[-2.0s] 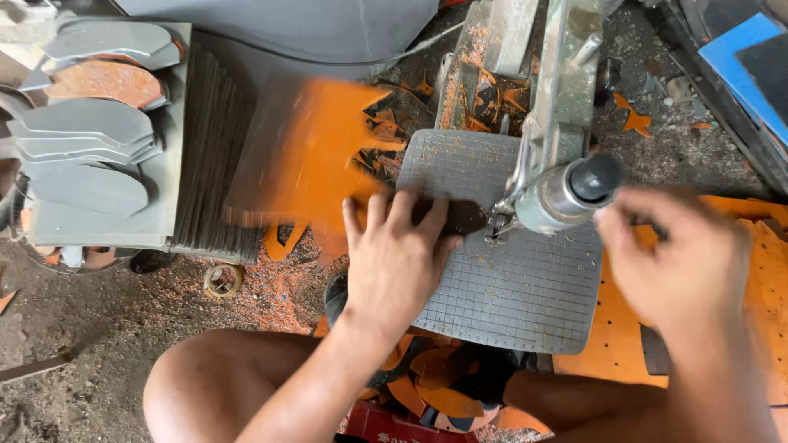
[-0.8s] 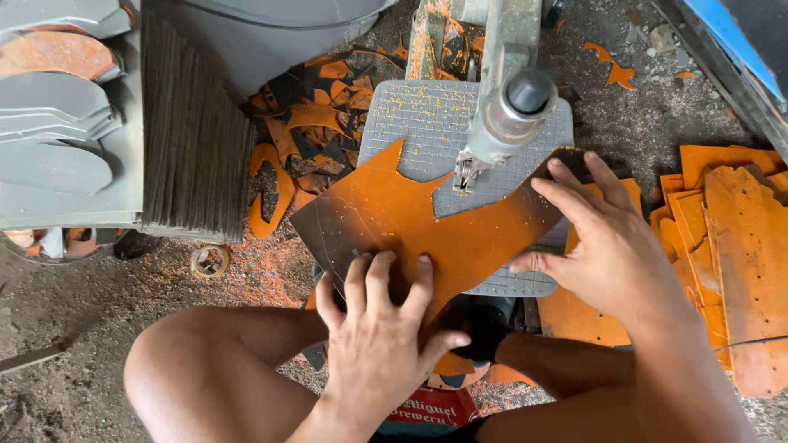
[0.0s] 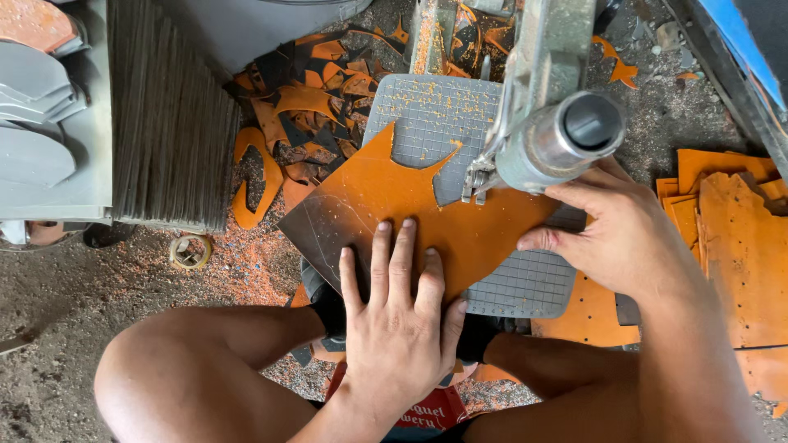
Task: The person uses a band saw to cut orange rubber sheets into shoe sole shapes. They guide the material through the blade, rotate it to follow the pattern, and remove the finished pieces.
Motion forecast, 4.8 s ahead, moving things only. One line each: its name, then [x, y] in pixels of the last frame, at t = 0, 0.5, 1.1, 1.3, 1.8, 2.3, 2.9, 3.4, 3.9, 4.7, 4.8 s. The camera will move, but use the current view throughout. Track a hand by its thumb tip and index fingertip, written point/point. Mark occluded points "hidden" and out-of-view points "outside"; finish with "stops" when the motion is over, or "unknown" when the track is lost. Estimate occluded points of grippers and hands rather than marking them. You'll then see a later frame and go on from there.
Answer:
large orange rubber sheet: [400, 212] [393, 200] [394, 184] [393, 178] [395, 160] [420, 135] [467, 114] [477, 108] [491, 105] [515, 114] [515, 115]
left hand: [461, 303]/[432, 250] [460, 289]/[433, 239] [462, 269]/[442, 226] [463, 264]/[446, 223] [459, 253]/[442, 212] [439, 234]/[430, 182] [425, 202]/[434, 147] [430, 175]/[451, 119] [440, 156]/[473, 102] [454, 126]/[506, 86] [457, 126]/[507, 87]
right hand: [522, 249]/[528, 176] [525, 237]/[532, 169] [531, 216]/[533, 185] [540, 204]/[534, 178] [525, 207]/[537, 172] [529, 232]/[568, 181] [553, 269]/[577, 223] [530, 279]/[562, 236] [505, 282]/[507, 238] [480, 272]/[497, 228] [480, 270]/[495, 226]

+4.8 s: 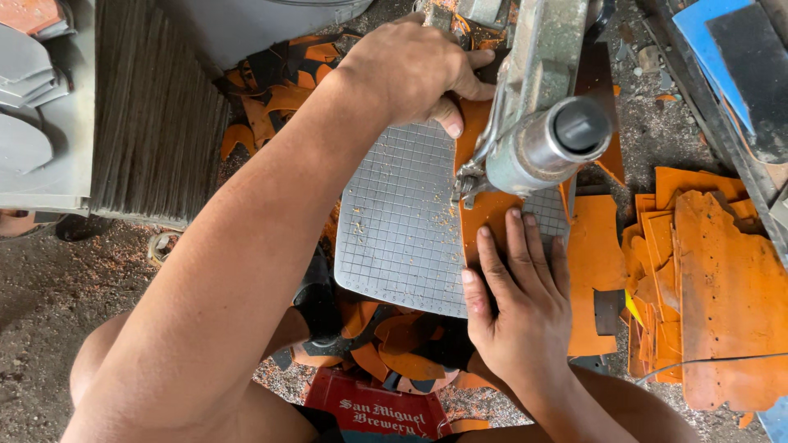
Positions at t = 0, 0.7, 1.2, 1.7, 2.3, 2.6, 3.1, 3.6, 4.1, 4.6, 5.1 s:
large orange rubber sheet: [505, 123] [526, 108] [465, 68] [418, 65] [389, 263] [415, 255] [418, 238] [415, 221] [419, 202] [421, 194] [426, 181]
orange rubber sole piece: hidden [500, 233] [448, 297] [395, 359] hidden hidden hidden hidden hidden hidden hidden
left hand: [449, 131]/[497, 96] [466, 119]/[494, 92] [378, 114]/[434, 99] [370, 85]/[327, 48] [374, 315]/[314, 260] [475, 355]/[416, 263] [482, 329]/[421, 245] [463, 316]/[415, 216] [437, 298]/[420, 190] [445, 292]/[421, 184] [431, 282]/[424, 170]
right hand: [466, 274]/[483, 231] [468, 263]/[482, 214] [440, 343]/[456, 301] [479, 310]/[490, 287] [455, 372]/[458, 304] [503, 346]/[497, 295] [517, 324]/[502, 283] [491, 316]/[491, 269] [462, 309]/[475, 266] [467, 306]/[480, 261] [467, 299]/[484, 256]

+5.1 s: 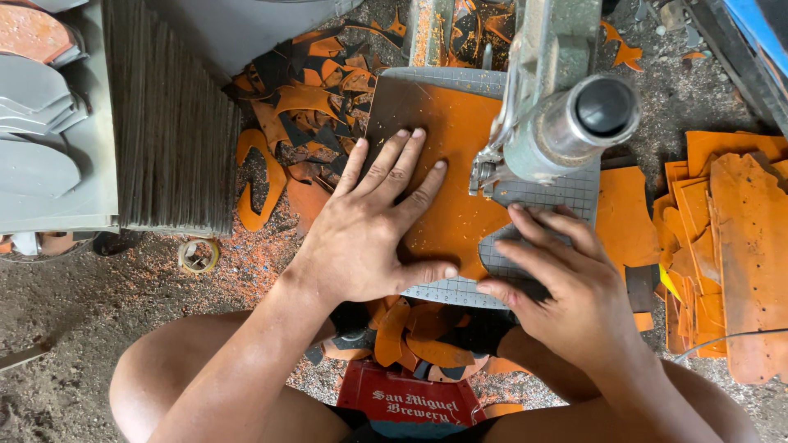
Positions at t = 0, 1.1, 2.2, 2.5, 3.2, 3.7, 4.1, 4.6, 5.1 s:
large orange rubber sheet: [441, 172] [444, 149] [442, 127] [441, 122] [439, 110] [392, 133] [381, 138] [372, 145] [370, 131]
small curved orange rubber offcut: hidden hidden hidden hidden [491, 115] [487, 115] [485, 113] [481, 109] [480, 97]
left hand: [454, 275]/[438, 162] [453, 253]/[441, 140] [459, 230]/[439, 117] [459, 224]/[444, 110] [460, 212]/[437, 101] [453, 219]/[401, 136] [456, 223]/[428, 145] [460, 217]/[427, 147] [462, 201]/[429, 133]
right hand: [492, 289]/[506, 245] [483, 264]/[528, 242] [488, 234]/[526, 195] [487, 231]/[524, 192] [489, 220]/[523, 186] [502, 206]/[526, 171] [501, 191]/[525, 156] [529, 154]/[546, 140] [550, 132]/[559, 145]

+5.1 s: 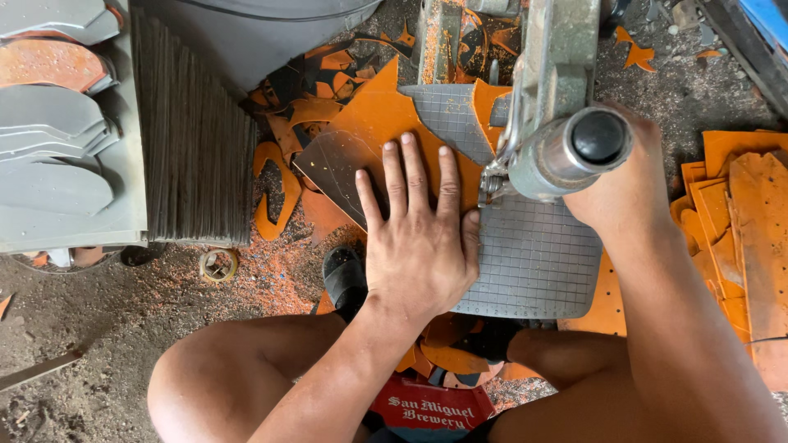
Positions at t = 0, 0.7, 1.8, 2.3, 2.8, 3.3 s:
large orange rubber sheet: [382, 148] [423, 249] [572, 207] [556, 219] [553, 218] [550, 209]
small curved orange rubber offcut: [488, 111] [489, 146] stops
left hand: [472, 213]/[439, 147] [509, 353]/[483, 270] [449, 236]/[459, 219] [455, 214]/[451, 197] [488, 253]/[450, 195] [483, 236]/[452, 181]
right hand: [558, 142]/[567, 155] [513, 311]/[501, 275] [533, 283]/[546, 225] [517, 270]/[539, 202] [516, 262]/[542, 177] [519, 246]/[547, 165]

